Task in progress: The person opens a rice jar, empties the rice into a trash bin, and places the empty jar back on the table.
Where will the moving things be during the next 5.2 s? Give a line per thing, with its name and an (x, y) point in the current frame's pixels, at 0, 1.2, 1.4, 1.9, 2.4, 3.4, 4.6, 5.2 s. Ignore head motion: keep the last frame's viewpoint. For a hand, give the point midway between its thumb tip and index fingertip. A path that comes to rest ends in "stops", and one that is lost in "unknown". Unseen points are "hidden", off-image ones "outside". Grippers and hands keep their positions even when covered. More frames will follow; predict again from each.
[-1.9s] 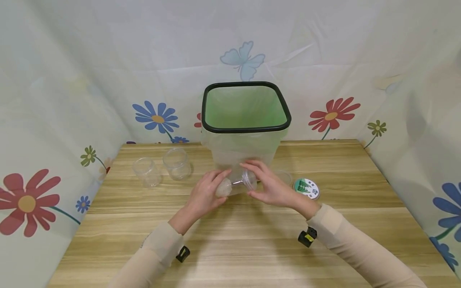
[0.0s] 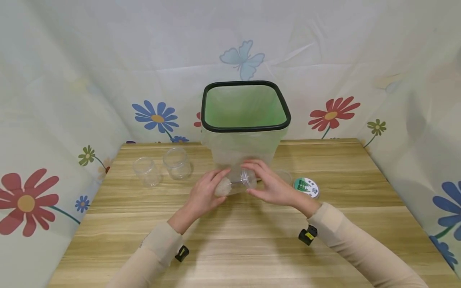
clear plastic rice jar: (233, 182) (234, 183) (234, 182) (233, 183) (231, 183) (223, 187) (220, 188) (214, 186)
clear round jar lid: (249, 178) (250, 177) (251, 178) (254, 179) (259, 180) (274, 196) (276, 196) (279, 197)
left hand: (231, 183) (232, 182) (232, 182) (230, 182) (227, 183) (220, 187) (218, 188) (212, 187)
right hand: (248, 177) (250, 177) (249, 178) (252, 179) (256, 178) (270, 195) (275, 196) (275, 195)

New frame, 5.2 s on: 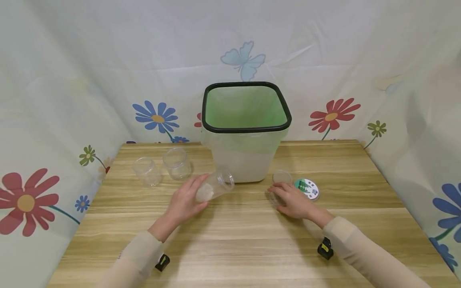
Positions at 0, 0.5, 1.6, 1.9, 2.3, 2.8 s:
clear plastic rice jar: (215, 186) (205, 183) (188, 165) (184, 160) (179, 151) hidden
left hand: (212, 188) (203, 184) (187, 169) (184, 163) (179, 154) unknown
right hand: (275, 196) (277, 183) (283, 157) (285, 149) (289, 135) unknown

